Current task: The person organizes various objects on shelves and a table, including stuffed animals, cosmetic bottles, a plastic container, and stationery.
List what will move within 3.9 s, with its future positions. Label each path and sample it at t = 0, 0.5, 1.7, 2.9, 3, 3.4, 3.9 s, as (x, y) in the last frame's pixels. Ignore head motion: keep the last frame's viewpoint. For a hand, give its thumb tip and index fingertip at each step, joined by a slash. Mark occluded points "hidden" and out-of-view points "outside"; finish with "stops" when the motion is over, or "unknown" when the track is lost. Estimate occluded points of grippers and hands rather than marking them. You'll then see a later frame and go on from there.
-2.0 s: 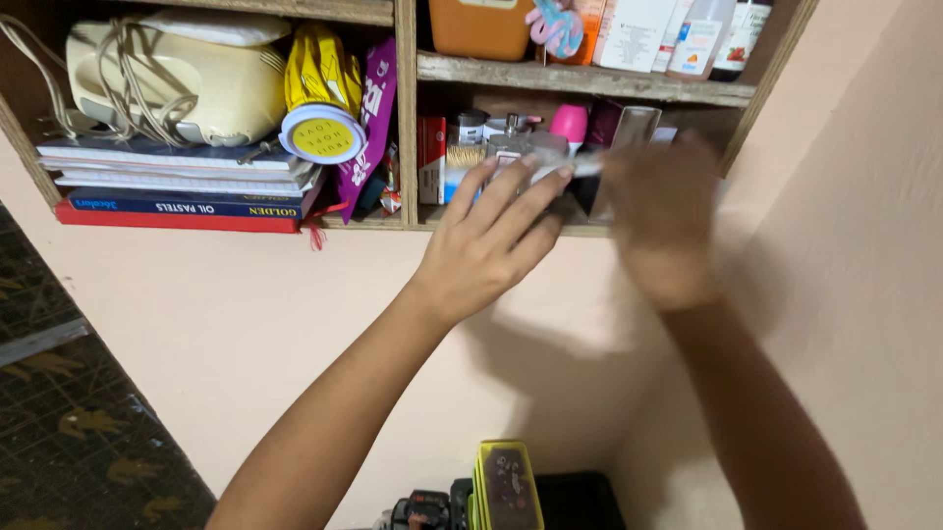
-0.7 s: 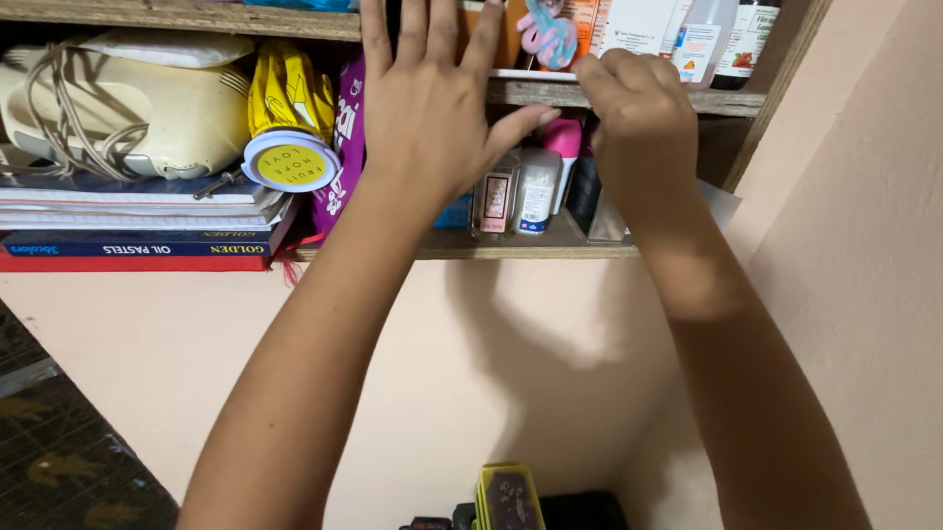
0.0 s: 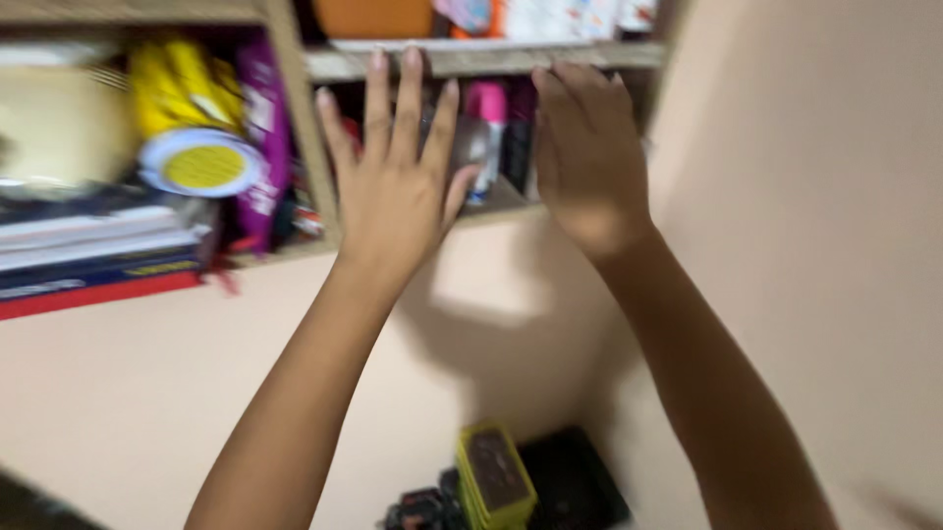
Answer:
left hand: (479, 167)/(450, 81) (565, 430)/(565, 415) outside outside outside outside outside
right hand: (554, 131)/(549, 83) outside unknown

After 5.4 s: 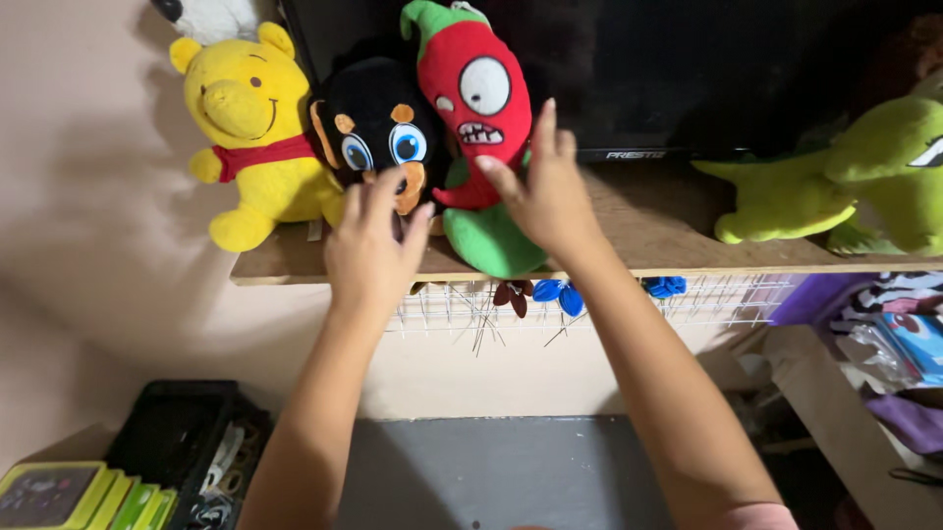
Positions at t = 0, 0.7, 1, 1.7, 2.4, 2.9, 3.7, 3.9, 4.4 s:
red chili pepper plush: (479, 140) (560, 139) (559, 147) (499, 122) (517, 119) (531, 130) (471, 136) stops
green dinosaur plush: (862, 180) (826, 154) (691, 141) (615, 112) (633, 108) (645, 114) (564, 147) (581, 145) (600, 119)
brown-haired plush with green stripes: (914, 59) (914, 59) (914, 59) (914, 59) (914, 59) (914, 59) (914, 59) outside (851, 81)
left hand: (426, 209)/(397, 172) (557, 172)/(497, 108) (552, 194)/(525, 158) (518, 160)/(462, 127) (548, 259)/(526, 194) (573, 253)/(542, 185) (594, 243)/(582, 184) (603, 209)/(586, 167) (592, 205)/(608, 118)
right hand: (478, 164)/(561, 95) (747, 193)/(820, 157) (685, 190)/(765, 134) (584, 175)/(640, 132) (600, 172)/(647, 125) (606, 189)/(665, 126) (639, 188)/(669, 114) (806, 182)/(937, 136) (733, 181)/(895, 113)

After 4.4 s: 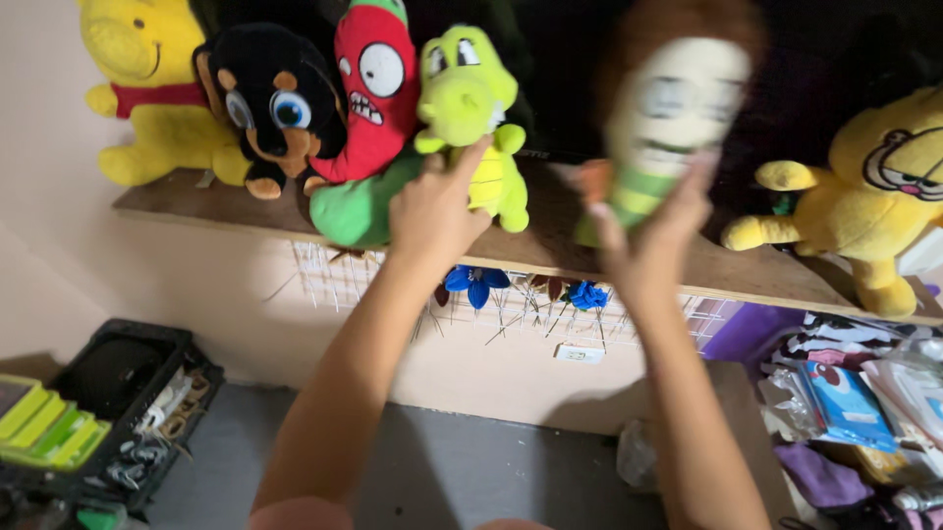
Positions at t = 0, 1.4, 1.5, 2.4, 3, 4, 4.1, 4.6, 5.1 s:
green dinosaur plush: (469, 130) (478, 154) (476, 165) stops
brown-haired plush with green stripes: (666, 121) (578, 142) stops
yellow Garfield plush: (872, 199) (880, 174) (879, 173) (689, 154) (747, 179) stops
dark maroon cap: hidden hidden hidden hidden (573, 308) outside outside outside hidden
left hand: (474, 210)/(486, 133) (505, 264)/(504, 190) (519, 266)/(515, 198) (597, 304)/(585, 252) (575, 332)/(568, 265) outside outside outside outside
right hand: (597, 205)/(705, 154) (800, 218)/outside (792, 213)/outside (624, 221)/(746, 166) (582, 319)/(587, 284) outside outside outside unknown

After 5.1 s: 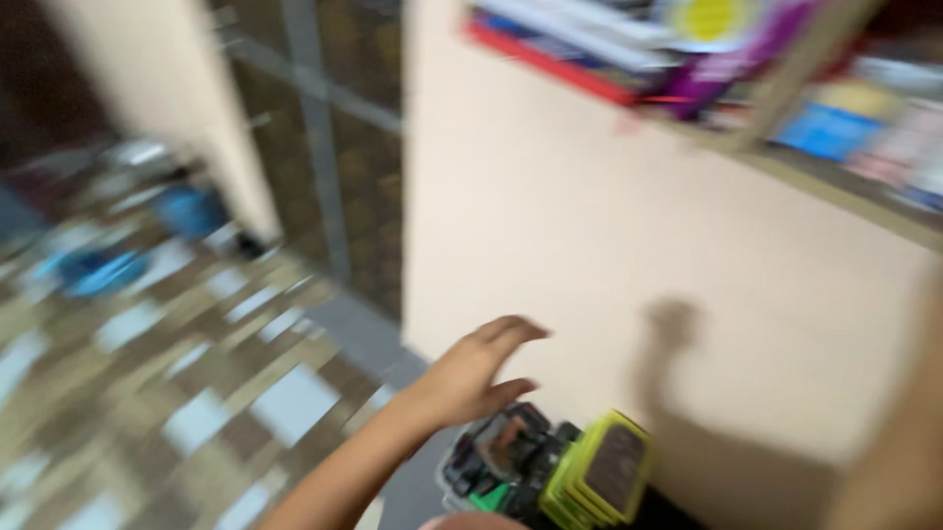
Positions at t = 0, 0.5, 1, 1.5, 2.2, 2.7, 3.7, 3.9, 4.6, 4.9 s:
left hand: (533, 390)/(546, 336) (236, 324)/(223, 306) outside unknown
right hand: (785, 218)/(812, 211) (377, 251)/(385, 241) outside outside unknown

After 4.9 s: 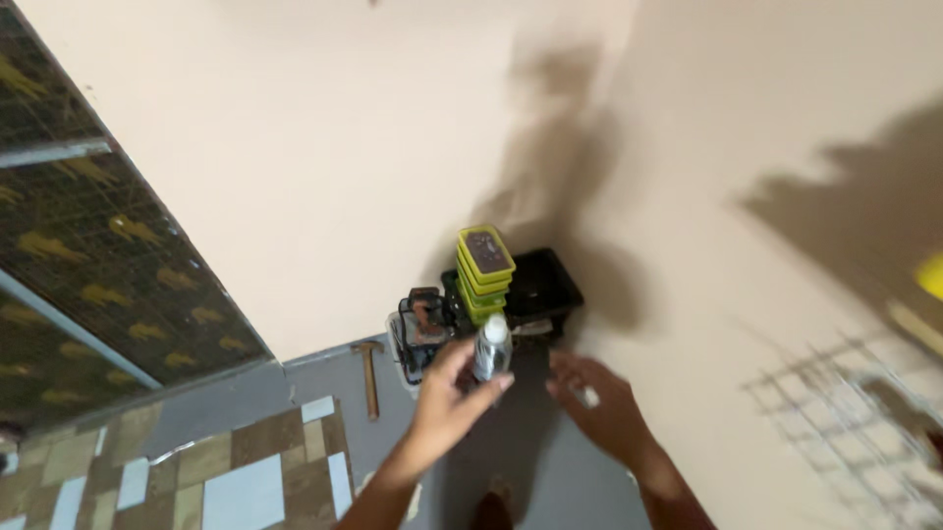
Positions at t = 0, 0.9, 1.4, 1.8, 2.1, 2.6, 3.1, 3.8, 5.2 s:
dark maroon cap: hidden (545, 74) (550, 78) (530, 135) (529, 134) (580, 55) (574, 10) hidden hidden
small black and silver spray can: (492, 350) (505, 246) (508, 195) (520, 169) (522, 170) (559, 92) (570, 50) hidden hidden
left hand: (507, 385)/(494, 346) (516, 267)/(494, 246) (518, 218)/(500, 198) (529, 186)/(516, 162) (531, 183)/(519, 157) (559, 177)/(518, 138) (563, 217)/(543, 180) (611, 259)/(613, 240) unknown
right hand: (551, 392)/(555, 357) (549, 89)/(554, 58) (540, 83)/(550, 63) (543, 132)/(533, 114) (538, 134)/(528, 117) (549, 96)/(587, 32) (556, 61)/(596, 8) (687, 175)/(709, 153) unknown

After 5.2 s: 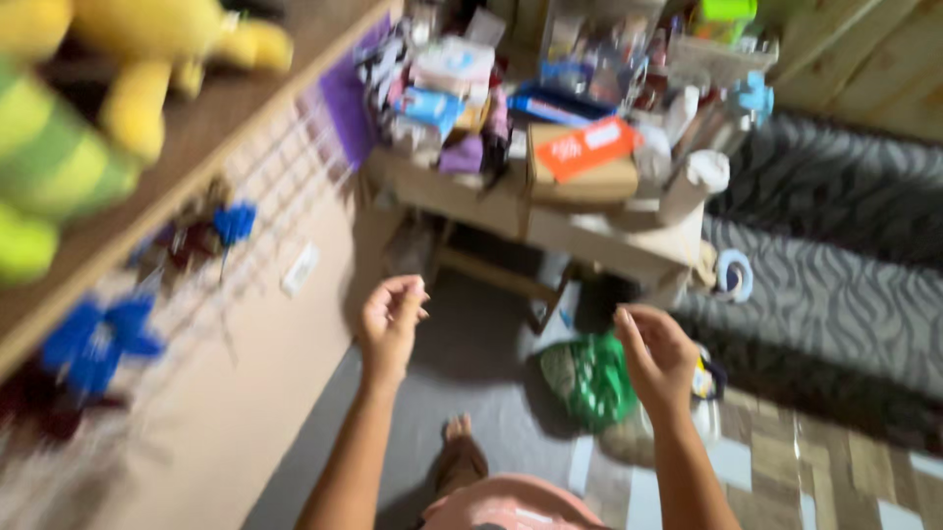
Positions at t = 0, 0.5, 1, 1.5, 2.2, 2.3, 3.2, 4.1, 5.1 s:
stack of blue sticky mouse board packs: (563, 106) (563, 106) (563, 106) (563, 106) (563, 106) (563, 106) (563, 106) (550, 92) (548, 109)
blue cartoon-print packet: (427, 107) (427, 107) (413, 118) (412, 124) (424, 98) stops
clear plastic wrapper: hidden hidden (414, 62) (414, 62) (412, 64) (407, 68) (489, 85) hidden hidden
left hand: (417, 292)/(420, 286) (476, 163)/(477, 162) (423, 139)/(404, 140) (416, 146)/(384, 148) (409, 96)/(405, 79) (404, 95)/(401, 78) (470, 76)/(471, 72) (490, 147)/(482, 143) (523, 110)/(505, 82)
right hand: (623, 324)/(624, 317) (611, 182)/(611, 180) (565, 114)/(564, 114) (557, 126)/(557, 127) (544, 127)/(544, 126) (546, 126)/(546, 126) (535, 112)/(538, 89) (556, 89)/(551, 83) (557, 113)/(560, 105)

